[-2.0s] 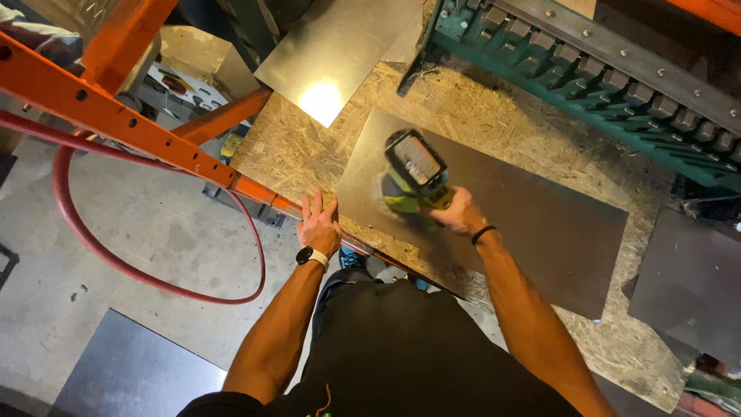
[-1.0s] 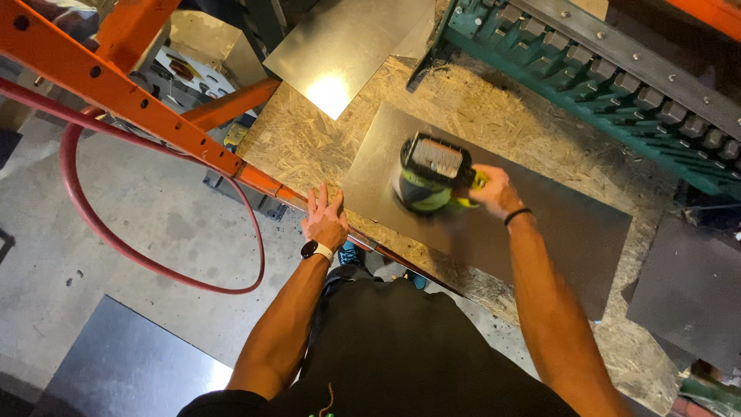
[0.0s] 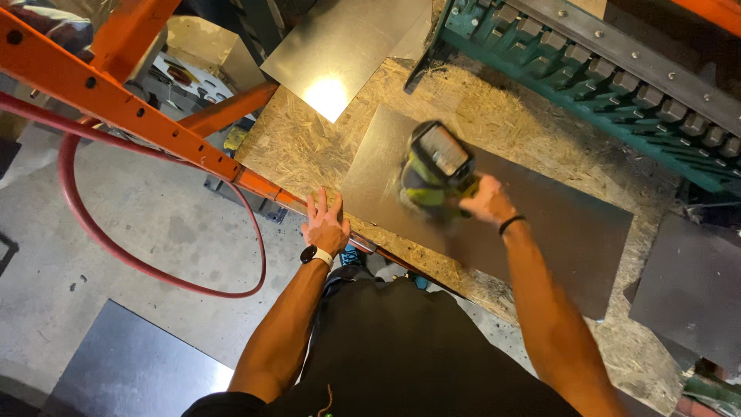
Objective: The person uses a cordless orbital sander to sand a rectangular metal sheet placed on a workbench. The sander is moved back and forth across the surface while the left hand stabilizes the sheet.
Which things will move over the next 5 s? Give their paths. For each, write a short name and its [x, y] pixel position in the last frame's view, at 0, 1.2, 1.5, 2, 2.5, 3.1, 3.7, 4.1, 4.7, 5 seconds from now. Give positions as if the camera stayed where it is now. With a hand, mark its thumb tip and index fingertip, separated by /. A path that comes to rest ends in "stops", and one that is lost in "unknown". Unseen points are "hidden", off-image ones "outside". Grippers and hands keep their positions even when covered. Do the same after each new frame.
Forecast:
yellow-green cordless orbital sander: [437, 170] [474, 133] [496, 150] [480, 202] [424, 211] [448, 161] [551, 177] [606, 208] [552, 195] [500, 183]
right hand: [449, 204]/[464, 199] [474, 158]/[489, 158] [490, 182]/[503, 188] [481, 235]/[499, 225] [440, 243]/[443, 213] [458, 193]/[471, 185] [532, 194]/[559, 199] [589, 218]/[608, 235] [529, 213]/[542, 223] [484, 209]/[496, 213]

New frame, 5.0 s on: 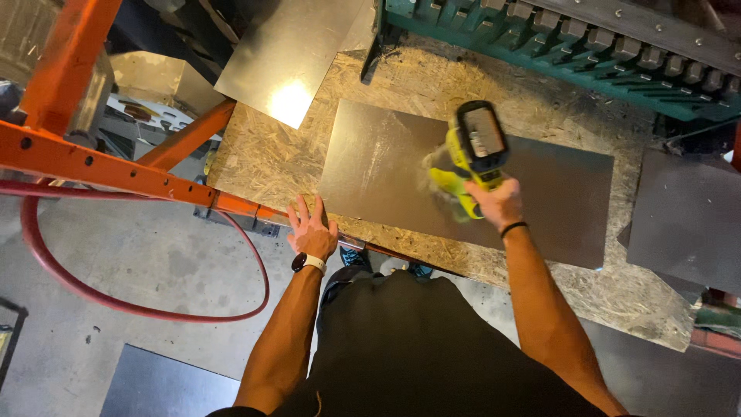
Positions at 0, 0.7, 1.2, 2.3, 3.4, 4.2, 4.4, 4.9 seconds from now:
yellow-green cordless orbital sander: [471, 156] [415, 199] [492, 216] [457, 220] [450, 205] [614, 249] [624, 256] [548, 232]
right hand: [460, 186]/[474, 187] [422, 234]/[436, 216] [486, 253]/[514, 244] [461, 255]/[472, 244] [453, 240]/[474, 222] [591, 265]/[604, 280] [590, 268]/[605, 282] [532, 256]/[543, 261]

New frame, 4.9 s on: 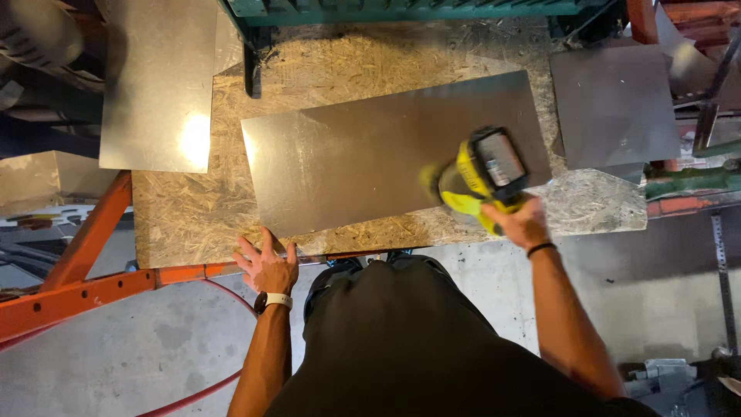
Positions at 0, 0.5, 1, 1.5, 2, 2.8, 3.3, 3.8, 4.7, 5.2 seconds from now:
yellow-green cordless orbital sander: [483, 177] [371, 194] [344, 144] [423, 108] [521, 92] [542, 150] [533, 159] [536, 104] [423, 90] [319, 116]
right hand: [477, 207]/[490, 206] [382, 226]/[396, 200] [354, 172]/[381, 159] [419, 138]/[438, 125] [503, 107]/[523, 123] [523, 175]/[537, 182] [521, 182]/[537, 188] [518, 121]/[533, 143] [410, 119]/[427, 129] [322, 152]/[345, 150]

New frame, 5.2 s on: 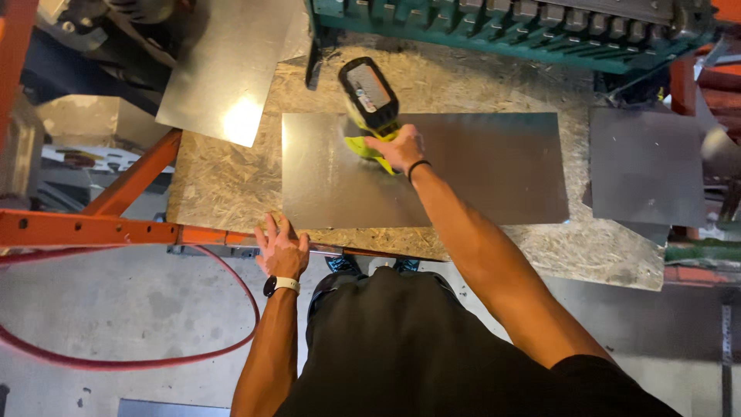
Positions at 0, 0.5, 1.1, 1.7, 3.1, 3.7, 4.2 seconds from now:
yellow-green cordless orbital sander: [370, 111] [313, 116] [379, 104] [494, 102] [591, 201] [582, 223] [574, 164]
right hand: [366, 144]/[386, 148] [325, 144]/[343, 136] [375, 131]/[394, 125] [485, 120]/[500, 131] [576, 216]/[582, 227] [563, 238]/[570, 260] [559, 178]/[567, 206]

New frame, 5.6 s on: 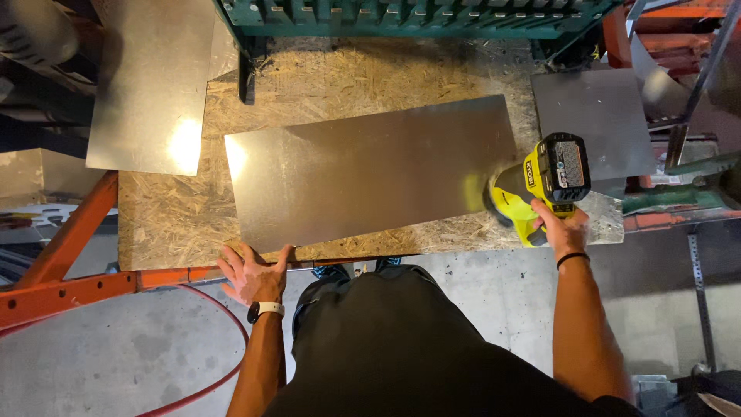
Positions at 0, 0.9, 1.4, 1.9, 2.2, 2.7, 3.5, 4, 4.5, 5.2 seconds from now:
yellow-green cordless orbital sander: [541, 185] [510, 110] [490, 115] [475, 170] [443, 176] [439, 193] [520, 147] [453, 148] [390, 162] [484, 114]
left hand: [289, 246]/[246, 244] [285, 244]/[244, 240] [289, 243]/[266, 228] stops
right hand: [525, 202]/[535, 220] [491, 119]/[499, 147] [476, 130]/[503, 146] [462, 194]/[476, 207] [436, 210]/[448, 197] [434, 221]/[450, 217] [502, 160]/[513, 181] [439, 162]/[452, 183] [394, 188]/[411, 179] [473, 127]/[491, 150]

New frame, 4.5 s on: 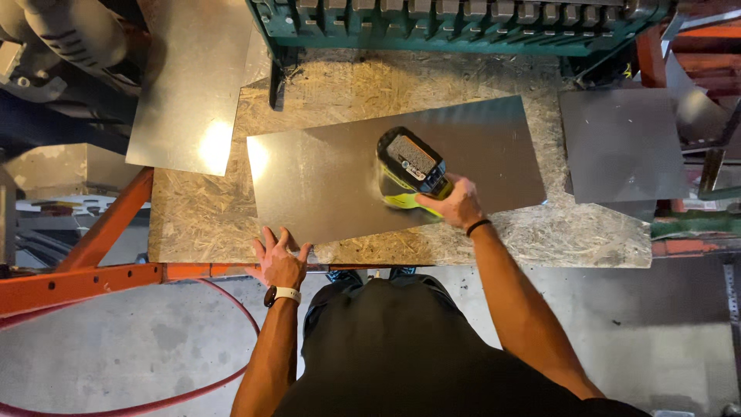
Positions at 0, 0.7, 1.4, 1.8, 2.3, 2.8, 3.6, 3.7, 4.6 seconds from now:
yellow-green cordless orbital sander: [410, 171] [508, 128] [479, 109] [408, 128] [370, 184] [461, 174] [430, 184] [412, 188] [302, 185]
left hand: [309, 245]/[286, 225] [308, 244]/[287, 226] [309, 244]/[287, 226] [305, 245]/[285, 226] [305, 245]/[285, 226] [305, 245]/[284, 227] [302, 248]/[276, 239] [299, 251]/[274, 241] [294, 262]/[271, 245]
right hand: [412, 197]/[430, 189] [495, 140]/[513, 164] [458, 122]/[478, 135] [391, 154]/[412, 169] [379, 215]/[400, 200] [456, 201]/[478, 194] [422, 215]/[445, 204] [410, 217]/[433, 204] [329, 207]/[330, 189]

